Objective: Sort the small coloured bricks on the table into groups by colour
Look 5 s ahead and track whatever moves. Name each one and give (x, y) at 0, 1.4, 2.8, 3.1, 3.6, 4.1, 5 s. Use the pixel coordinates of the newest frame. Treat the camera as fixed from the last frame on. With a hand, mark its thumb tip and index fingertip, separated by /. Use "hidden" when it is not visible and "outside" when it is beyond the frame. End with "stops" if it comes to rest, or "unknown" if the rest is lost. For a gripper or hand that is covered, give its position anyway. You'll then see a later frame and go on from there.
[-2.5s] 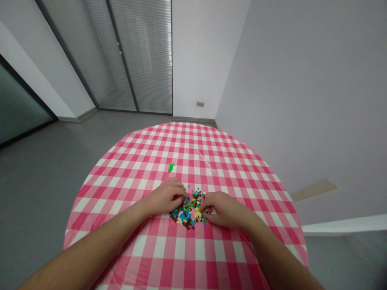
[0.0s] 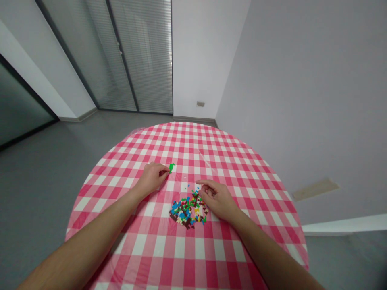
small green brick: hidden (191, 202) (191, 194) (191, 196) (172, 179) (170, 175) (170, 173)
left hand: (168, 172)/(170, 173) (176, 179)/(178, 180) (189, 196)/(191, 198) (189, 196)/(190, 201) (170, 180)/(173, 182) (169, 176)/(170, 178) (169, 174)/(170, 176)
right hand: (200, 191)/(195, 185) (195, 202)/(190, 202) (193, 194)/(195, 194) (193, 197)/(197, 197) (199, 189)/(203, 191) (201, 188)/(203, 188) (191, 204)/(190, 204)

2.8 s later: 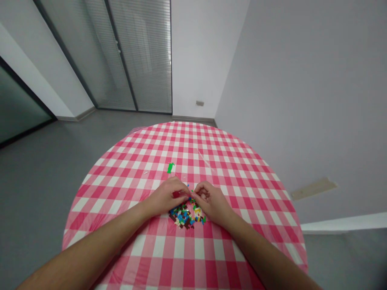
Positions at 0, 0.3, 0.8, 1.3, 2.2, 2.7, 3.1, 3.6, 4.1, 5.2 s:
small green brick: (191, 194) (191, 196) (171, 179) (169, 175) (169, 172) hidden hidden hidden hidden hidden
left hand: (188, 196)/(190, 198) (189, 196)/(189, 201) (169, 180)/(172, 182) (168, 176)/(170, 178) (168, 173)/(169, 175) (175, 172)/(175, 162) (175, 172)/(173, 161) (174, 171)/(171, 161) (174, 171)/(173, 164) (171, 171)/(173, 159)
right hand: (193, 194)/(194, 194) (192, 197)/(197, 197) (199, 189)/(203, 191) (200, 188)/(202, 188) (191, 203)/(189, 204) (193, 199)/(188, 197) (193, 198)/(189, 196) stops

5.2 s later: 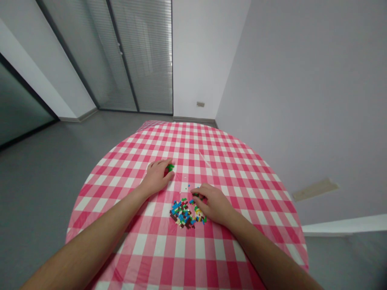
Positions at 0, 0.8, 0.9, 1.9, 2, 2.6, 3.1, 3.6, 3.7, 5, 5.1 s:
small blue brick: hidden hidden hidden (186, 199) (186, 199) (195, 193) (211, 183) (197, 168) stops
small blue brick: hidden hidden hidden hidden hidden hidden (209, 206) (209, 206) (209, 206) (202, 177) (200, 174)
left hand: (172, 171)/(173, 160) (173, 207)/(180, 211) (174, 209)/(181, 211) (182, 202)/(186, 200) (184, 202)/(184, 198) (179, 190)/(180, 191) (177, 191)/(178, 194) (177, 193)/(182, 197) stops
right hand: (195, 198)/(190, 193) (198, 193)/(194, 190) (198, 192)/(194, 190) (192, 198)/(187, 196) (191, 200)/(186, 198) (199, 196)/(195, 196) (213, 184)/(210, 183) (199, 168)/(197, 167) (199, 168)/(197, 167) (204, 178)/(201, 178) (202, 176)/(199, 174)

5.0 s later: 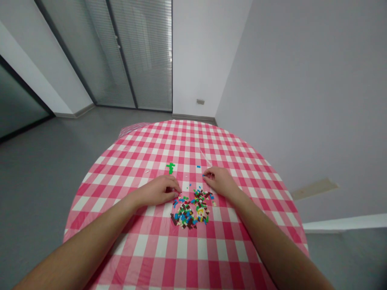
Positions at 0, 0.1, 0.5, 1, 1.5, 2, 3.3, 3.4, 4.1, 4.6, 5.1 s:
small blue brick: (204, 176) (202, 173) (199, 170) stops
tiny blue brick: hidden hidden hidden hidden (212, 197) (212, 196) (205, 168) (206, 168) (205, 169) (202, 168) (201, 168)
right hand: (205, 177)/(203, 177) (203, 174)/(200, 173) (201, 171)/(199, 170) (200, 169)/(198, 167) (201, 171)/(199, 169) (217, 198)/(215, 200) (207, 169)/(203, 170) (207, 169)/(204, 170) (207, 169)/(204, 170) (206, 170)/(203, 171) (206, 170)/(201, 169)

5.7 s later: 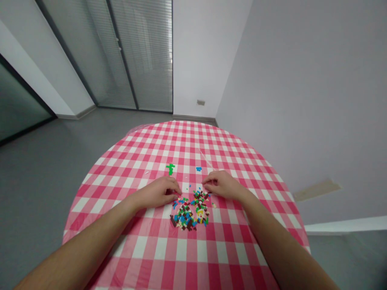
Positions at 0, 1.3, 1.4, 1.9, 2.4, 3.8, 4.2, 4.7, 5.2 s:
tiny blue brick: (203, 186) (204, 170) (204, 170) (202, 170) (201, 170) hidden hidden hidden hidden
tiny blue brick: hidden hidden hidden (190, 186) (190, 186) (194, 184) (205, 175) (204, 175) (205, 171)
left hand: (178, 196)/(183, 198) (179, 196)/(181, 199) (180, 196)/(182, 199) (181, 196)/(182, 199) (185, 188)/(184, 187) (181, 189)/(187, 192) (176, 178)/(182, 176) (177, 176)/(176, 186) (176, 177)/(179, 182)
right hand: (207, 185)/(201, 186) (205, 169)/(205, 172) (205, 170)/(204, 173) (205, 172)/(201, 171) (194, 183)/(190, 180) (197, 185)/(195, 188) (207, 175)/(207, 180) (206, 174)/(204, 176) (207, 172)/(205, 174)

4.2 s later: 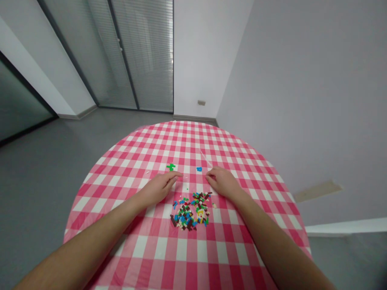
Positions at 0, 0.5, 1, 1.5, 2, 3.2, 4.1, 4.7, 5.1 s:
tiny blue brick: (206, 176) (204, 175) (206, 171) (205, 170) (205, 170) (202, 170) stops
tiny blue brick: hidden hidden hidden hidden hidden hidden (178, 202) (183, 189) (187, 189)
left hand: (176, 178)/(183, 177) (177, 176)/(176, 186) (177, 177)/(179, 182) (169, 184)/(181, 184) (172, 184)/(183, 187) (173, 198)/(180, 200) (175, 201)/(175, 207) (182, 191)/(182, 191) (187, 190)/(182, 188)
right hand: (208, 175)/(207, 181) (207, 174)/(204, 176) (207, 172)/(206, 174) (207, 171)/(205, 173) (206, 172)/(205, 173) (206, 172)/(202, 170) (206, 172)/(203, 170) (194, 186)/(191, 186) (190, 191)/(186, 191)

